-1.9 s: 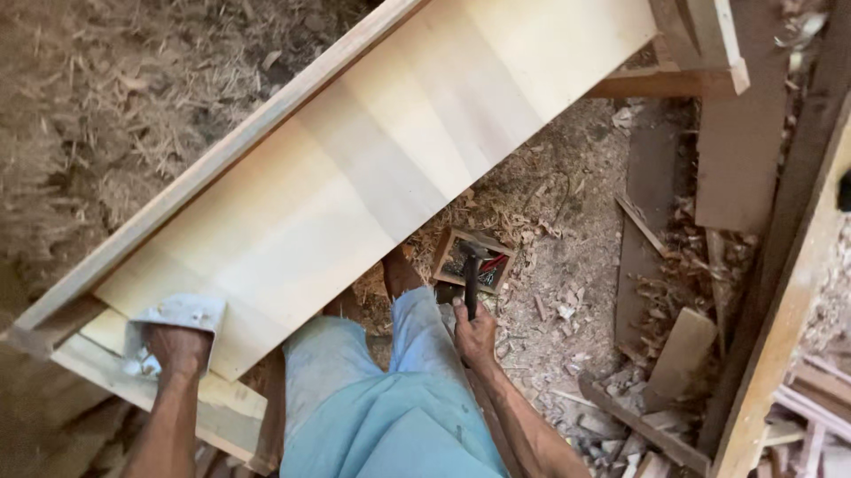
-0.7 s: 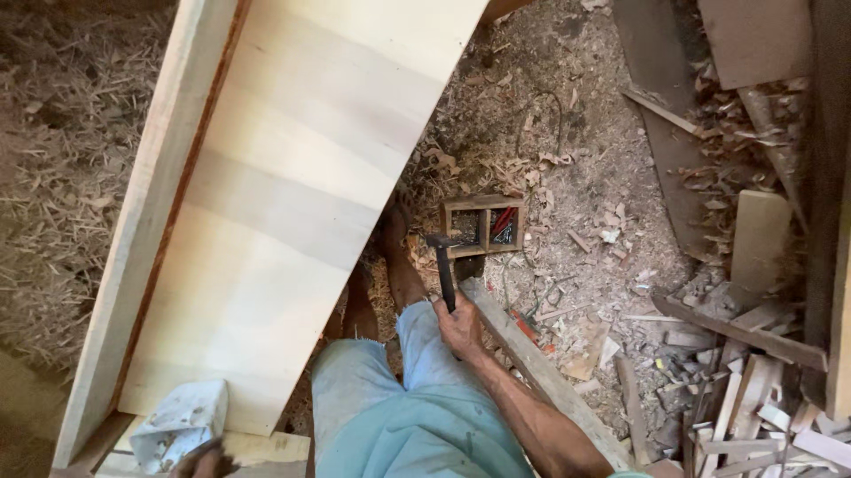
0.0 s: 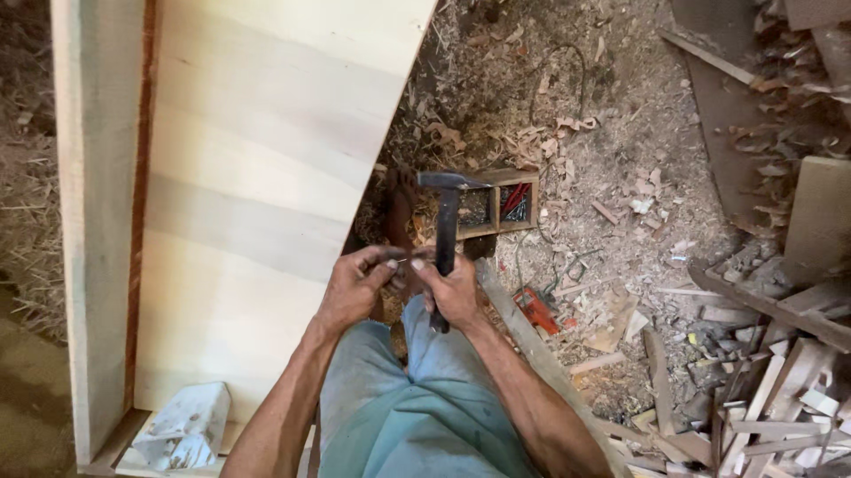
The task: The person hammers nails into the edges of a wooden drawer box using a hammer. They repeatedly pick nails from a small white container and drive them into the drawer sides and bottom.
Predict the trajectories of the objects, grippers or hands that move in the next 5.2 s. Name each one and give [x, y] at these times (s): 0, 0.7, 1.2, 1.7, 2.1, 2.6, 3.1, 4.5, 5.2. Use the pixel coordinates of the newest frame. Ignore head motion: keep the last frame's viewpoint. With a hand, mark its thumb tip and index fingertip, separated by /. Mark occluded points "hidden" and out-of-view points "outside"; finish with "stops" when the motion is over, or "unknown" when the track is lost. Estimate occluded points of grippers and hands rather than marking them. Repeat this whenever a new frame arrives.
dark-handled hammer: [447, 226] [441, 206] [436, 195] [408, 152] [415, 151] [471, 153] [410, 169] [441, 192] [454, 245]
small metal nail: [402, 260] [403, 234] [368, 142] [376, 148] [377, 145] [378, 143] hidden hidden hidden
left hand: [393, 267]/[401, 253] [396, 236]/[403, 234] [368, 141]/[368, 146] [370, 140]/[368, 142] [372, 145]/[368, 143] [330, 202]/[340, 148] [350, 191]/[343, 148] [341, 189]/[342, 142] [307, 326]/[299, 318]
right hand: [418, 268]/[417, 262] [409, 229]/[407, 239] [422, 227]/[428, 232] [410, 199]/[419, 208] [412, 196]/[420, 205] [431, 188]/[429, 199] [419, 210]/[423, 217] [417, 224]/[428, 229] [447, 269]/[456, 282]

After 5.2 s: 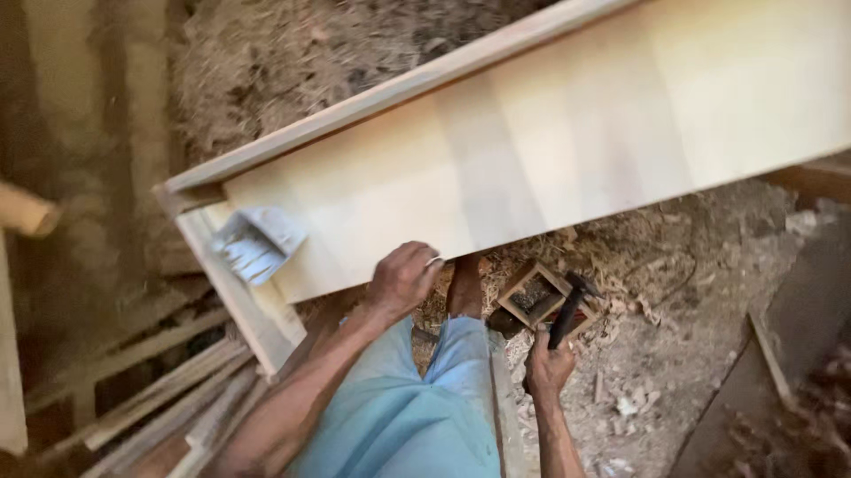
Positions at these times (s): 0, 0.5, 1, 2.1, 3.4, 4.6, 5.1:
dark-handled hammer: [565, 316] [489, 337] [449, 351] [476, 333] [553, 279] [534, 285] [589, 315]
left hand: [436, 267]/[435, 256] [254, 243]/[257, 242] [292, 223]/[289, 216] [449, 260]/[454, 256] [497, 244]/[502, 211] [450, 242]/[468, 210] [445, 240]/[468, 210]
right hand: [542, 327]/[537, 342] [471, 353]/[473, 374] [429, 370]/[429, 381] [449, 347]/[445, 362] [529, 309]/[515, 309] [502, 307]/[491, 315] [524, 305]/[520, 308]

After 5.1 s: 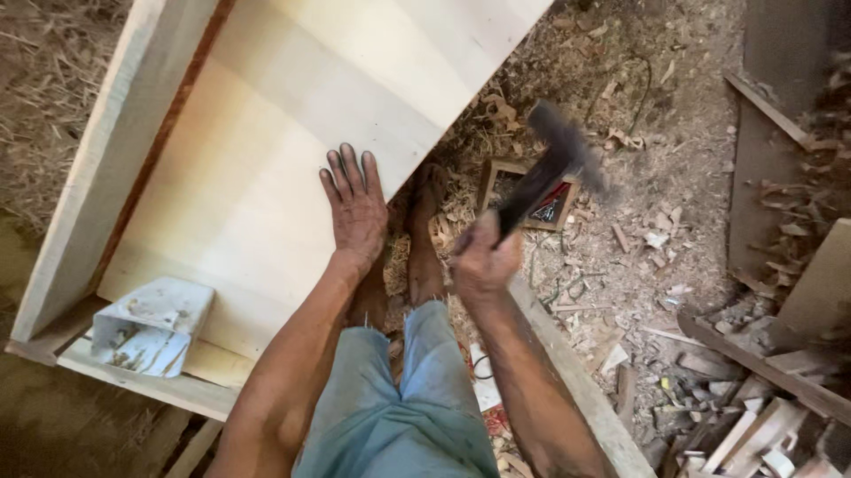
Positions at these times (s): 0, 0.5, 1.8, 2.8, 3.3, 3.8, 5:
dark-handled hammer: [536, 183] [417, 215] [512, 235] [581, 5] [445, 181] [480, 209] [463, 247]
small white plastic container: [152, 327] [152, 327] outside [304, 2] stops
left hand: [364, 197]/[364, 152] [378, 190]/[368, 149] [403, 60]/[406, 22] [347, 5]/outside [328, 13]/[331, 11] [310, 59]/[322, 20] [310, 120]/[313, 114]
right hand: [466, 214]/[468, 218] [428, 243]/[437, 238] [500, 266]/[500, 281] outside [431, 199]/[413, 186] [465, 225]/[451, 211] [447, 271]/[439, 258]

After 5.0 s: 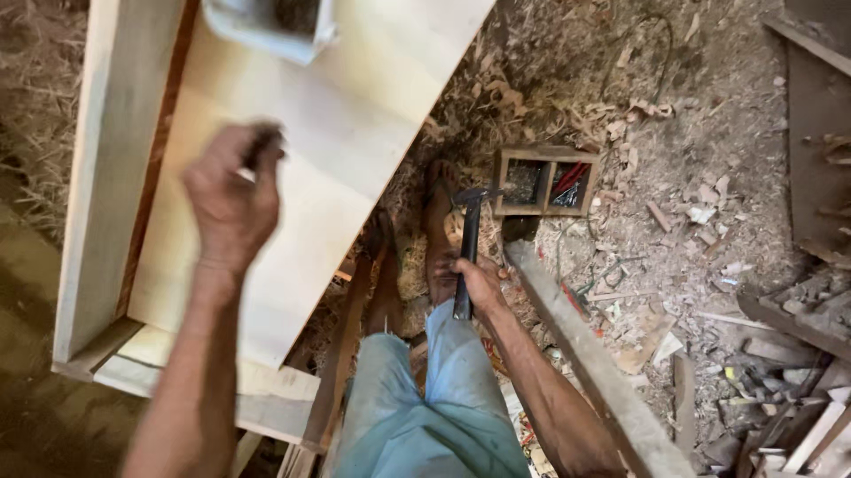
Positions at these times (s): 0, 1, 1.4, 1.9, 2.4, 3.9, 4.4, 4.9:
dark-handled hammer: [469, 240] [420, 272] [416, 265] [413, 244] [396, 252] [414, 236] [467, 244] [374, 265]
small metal nail: hidden hidden [351, 217] [380, 279] [355, 249] [362, 223] [362, 223] hidden
left hand: [273, 130]/[274, 123] [356, 214]/[356, 215] [347, 223]/[349, 219] [371, 284]/[374, 278] [353, 255]/[356, 250] [362, 249]/[329, 227] [326, 264]/[315, 220] [328, 260]/[317, 220]
right hand: [455, 266]/[447, 254] [408, 310]/[411, 302] [399, 304]/[402, 298] [383, 282]/[382, 282] [378, 290]/[381, 295] [400, 286]/[401, 293] [413, 290]/[409, 300] [383, 296]/[390, 310]

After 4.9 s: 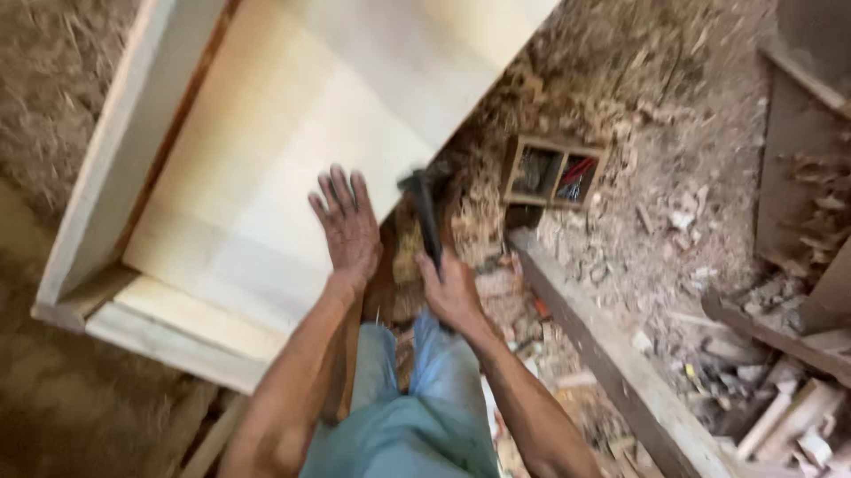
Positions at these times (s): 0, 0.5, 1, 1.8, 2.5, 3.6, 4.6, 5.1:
dark-handled hammer: [425, 219] [438, 222] [484, 211] [439, 245] [523, 219] [525, 217] [418, 290] [388, 272]
left hand: [356, 218]/[354, 172] [356, 216]/[351, 171] [359, 218]/[354, 172] [360, 221]/[351, 181] outside outside [353, 251]/[352, 242] [353, 249]/[347, 229]
right hand: [435, 251]/[437, 268] [434, 262]/[435, 261] [449, 259]/[450, 261] [432, 260]/[440, 258] [519, 249]/[523, 248] [514, 243]/[517, 251] [409, 325]/[418, 326] [385, 315]/[395, 316]

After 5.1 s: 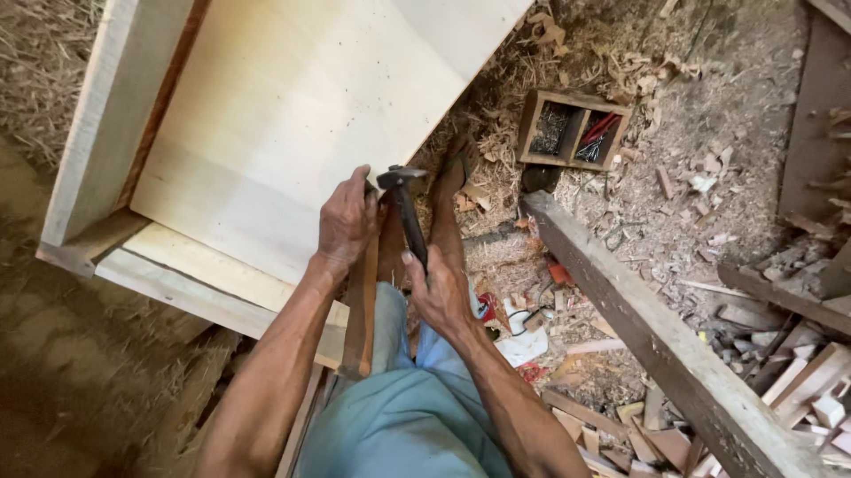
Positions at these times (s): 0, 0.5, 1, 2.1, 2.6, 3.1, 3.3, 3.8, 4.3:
dark-handled hammer: [408, 216] [479, 221] [401, 223] [415, 221] [401, 225] [416, 220] [425, 239] [477, 206] outside
left hand: [371, 193]/[365, 170] [342, 216]/[327, 166] [341, 197]/[328, 161] [352, 207]/[332, 164] [349, 194]/[330, 158] [349, 198]/[331, 158] [347, 201]/[335, 159] [375, 204]/[339, 162] [369, 219]/[322, 176]
right hand: [406, 260]/[415, 263] [445, 253]/[444, 253] [403, 259]/[412, 259] [413, 253]/[425, 253] [416, 264]/[426, 246] [433, 253]/[445, 246] [429, 255]/[443, 259] [471, 240]/[477, 235] outside

